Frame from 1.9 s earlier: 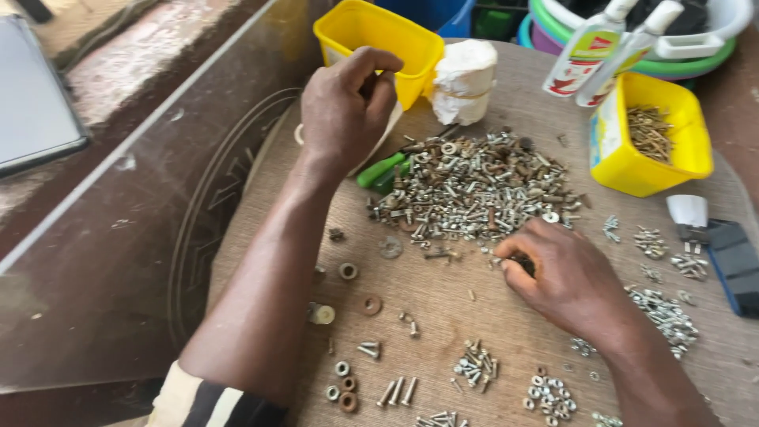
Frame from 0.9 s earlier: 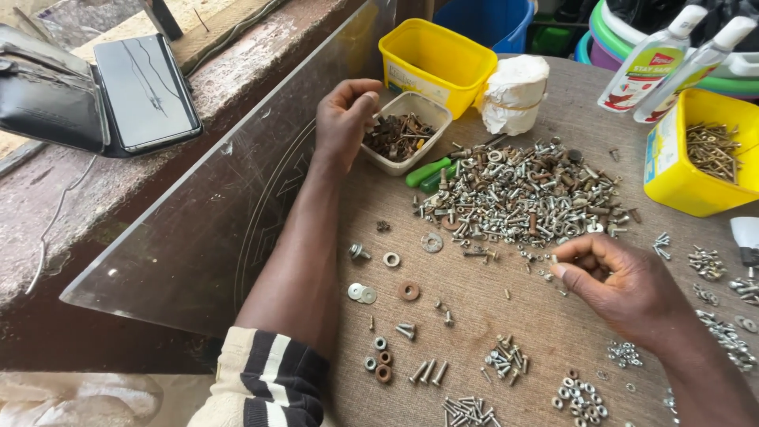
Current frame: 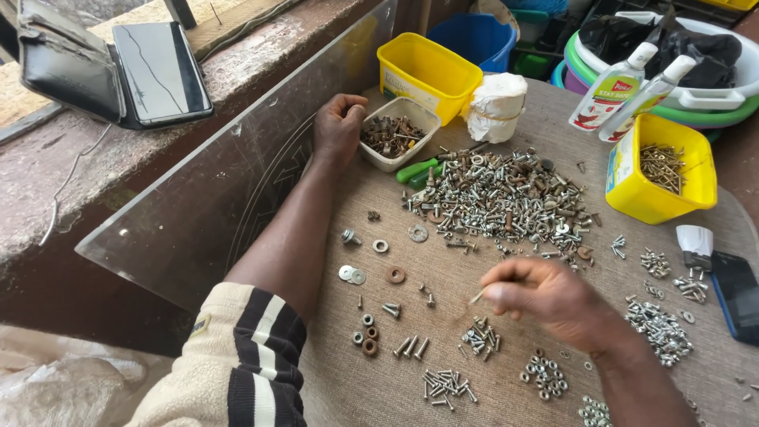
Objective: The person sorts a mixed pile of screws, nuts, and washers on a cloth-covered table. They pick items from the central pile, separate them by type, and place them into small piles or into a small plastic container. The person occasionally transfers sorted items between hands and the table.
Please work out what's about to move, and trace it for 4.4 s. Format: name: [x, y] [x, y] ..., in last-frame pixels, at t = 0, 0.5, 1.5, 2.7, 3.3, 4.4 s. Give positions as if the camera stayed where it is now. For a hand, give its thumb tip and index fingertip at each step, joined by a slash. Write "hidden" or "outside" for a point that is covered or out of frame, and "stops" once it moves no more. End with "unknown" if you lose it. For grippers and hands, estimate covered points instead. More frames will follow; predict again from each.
left hand: [359, 110]/[368, 104] [356, 111]/[365, 106] [375, 143]/[385, 129] [484, 231]/[482, 212] [438, 254]/[470, 263] [441, 294]/[454, 278]
right hand: [492, 298]/[482, 295] [441, 323]/[432, 328] [570, 266]/[557, 261] [577, 264]/[563, 257] [514, 266]/[507, 257] [500, 237]/[489, 229]

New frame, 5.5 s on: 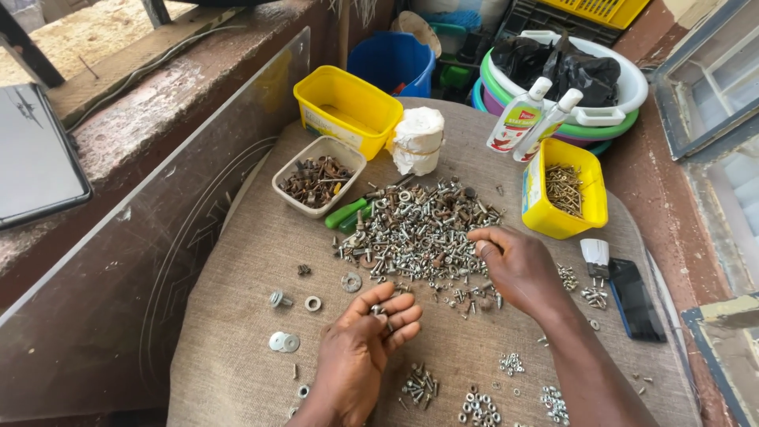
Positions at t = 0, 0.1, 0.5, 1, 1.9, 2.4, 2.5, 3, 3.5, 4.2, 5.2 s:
handful of long bolts: [382, 316] [378, 318] [376, 316] [397, 309] [392, 313] [389, 313] [390, 315] [391, 317] [395, 317] [395, 318] [406, 328]
left hand: [380, 324]/[393, 290] [377, 323]/[391, 292] [377, 321]/[389, 290] [357, 277]/[406, 274] [355, 285]/[399, 281] [354, 284]/[398, 280] [355, 285]/[398, 282] [359, 288]/[402, 284] [365, 288]/[404, 284] [368, 288]/[404, 285] [382, 298]/[415, 296]
right hand: [480, 244]/[468, 236] [473, 244]/[459, 239] [443, 247]/[438, 246] [435, 277]/[425, 278] [471, 238]/[464, 230] [436, 248]/[429, 236] [455, 244]/[449, 230] [447, 233]/[437, 238] [449, 232]/[439, 235] [449, 239]/[449, 239] [445, 243]/[439, 244]

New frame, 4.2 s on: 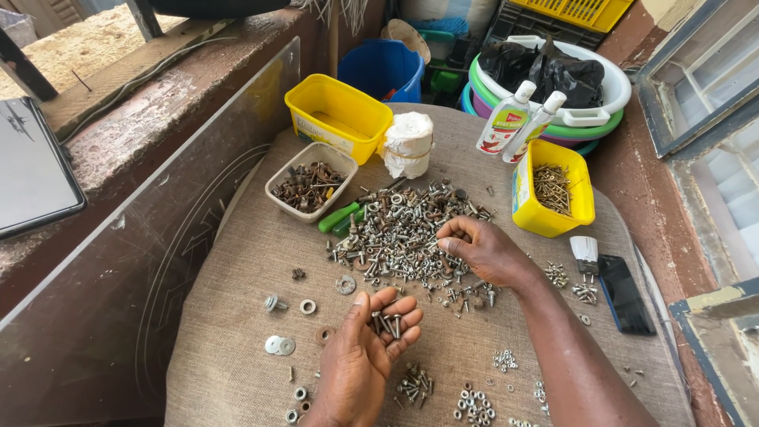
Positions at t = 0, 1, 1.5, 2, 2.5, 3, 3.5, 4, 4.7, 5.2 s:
handful of long bolts: [387, 324] [398, 334] [400, 335] [408, 334] [400, 335] [402, 338] [400, 336] [400, 336] [408, 344] [410, 344]
left hand: [359, 295]/[396, 291] [373, 305]/[407, 301] [373, 305]/[408, 303] [385, 310]/[416, 305] [380, 314]/[405, 303] [389, 315]/[407, 306] [380, 313]/[406, 304] [375, 314]/[408, 305] [404, 360]/[415, 316] [405, 359]/[416, 317]
right hand: [440, 244]/[440, 244] [436, 248]/[430, 248] [430, 252]/[425, 253] [433, 280]/[417, 271] [384, 267]/[362, 271] [389, 271]/[365, 269] [403, 249]/[405, 247] [445, 259]/[438, 260] [485, 231]/[473, 228] [470, 244]/[463, 236]

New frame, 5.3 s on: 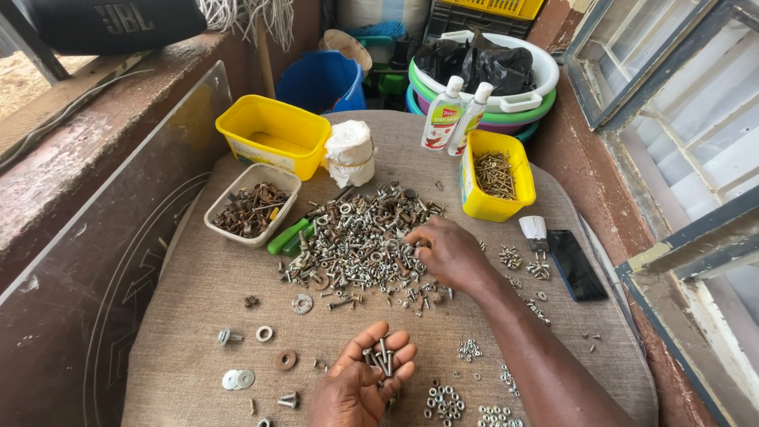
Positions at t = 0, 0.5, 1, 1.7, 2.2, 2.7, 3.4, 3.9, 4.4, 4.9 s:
handful of long bolts: [379, 358] [377, 358] [376, 357] [390, 366] stops
left hand: [376, 376]/[384, 330] [373, 374]/[382, 329] [354, 336]/[383, 323] [389, 364]/[397, 338] [387, 366]/[396, 338] [388, 367]/[396, 338] [387, 366]/[397, 337] [391, 368]/[401, 342] stops
right hand: [422, 251]/[408, 243] [451, 240]/[438, 238] [427, 261]/[427, 259] [480, 263]/[475, 258] [463, 250]/[449, 244] [422, 273]/[405, 258] [413, 276]/[394, 272] [395, 266]/[391, 238] [411, 282]/[406, 275] [391, 269]/[361, 258]

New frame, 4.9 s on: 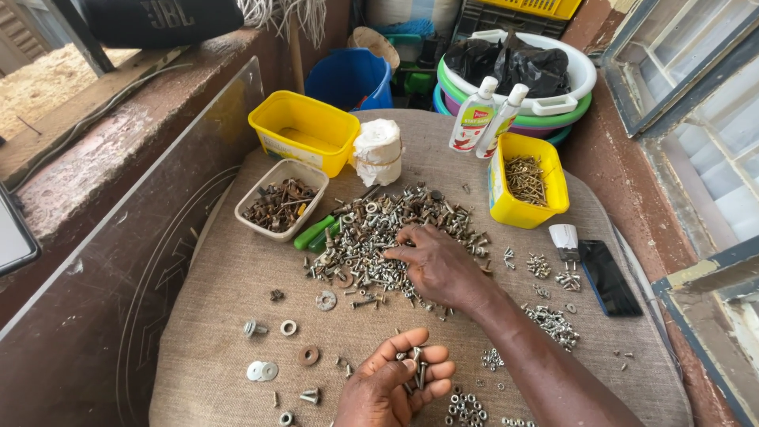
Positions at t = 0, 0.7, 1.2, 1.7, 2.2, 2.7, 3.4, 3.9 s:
handful of long bolts: [414, 366] [414, 369] [419, 370] [301, 356] [342, 390] [264, 379] [260, 382] [256, 379]
left hand: [411, 363]/[425, 336] [412, 367]/[425, 338] [416, 364]/[429, 340] [309, 358]/[316, 328] [311, 371]/[353, 350] [234, 364]/[272, 340] [214, 368]/[268, 341] [190, 370]/[263, 339]
right hand: [415, 266]/[385, 254] [398, 266]/[377, 258] [423, 260]/[410, 256] [436, 259]/[425, 253] [393, 384]/[378, 367] [401, 377]/[394, 365] [350, 359]/[337, 340] [360, 342]/[348, 330]

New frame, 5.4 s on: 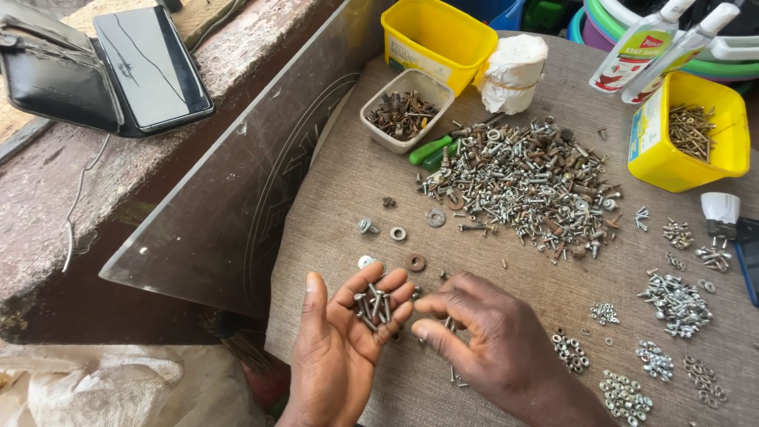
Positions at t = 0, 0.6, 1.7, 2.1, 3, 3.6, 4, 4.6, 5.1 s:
handful of long bolts: [372, 305] [435, 320] [407, 309] [407, 310] [405, 314] [439, 330] [459, 337] [456, 332] [446, 330]
small bunch of thin screws: [457, 377] [457, 377] hidden hidden [494, 395] hidden hidden hidden hidden
left hand: [309, 279]/[382, 270] [424, 314]/[436, 282] [396, 321]/[408, 274] [395, 323]/[408, 276] [395, 327]/[408, 279] [419, 311]/[445, 291] [471, 351]/[457, 297] [462, 392]/[452, 295] [416, 370]/[428, 317]
right hand: [414, 330]/[412, 305] [436, 342]/[431, 298] [446, 361]/[450, 347] [477, 392]/[482, 376] [493, 366]/[493, 354] [438, 363]/[445, 312] [455, 354]/[456, 316] [460, 352]/[454, 317] [471, 347]/[465, 309]

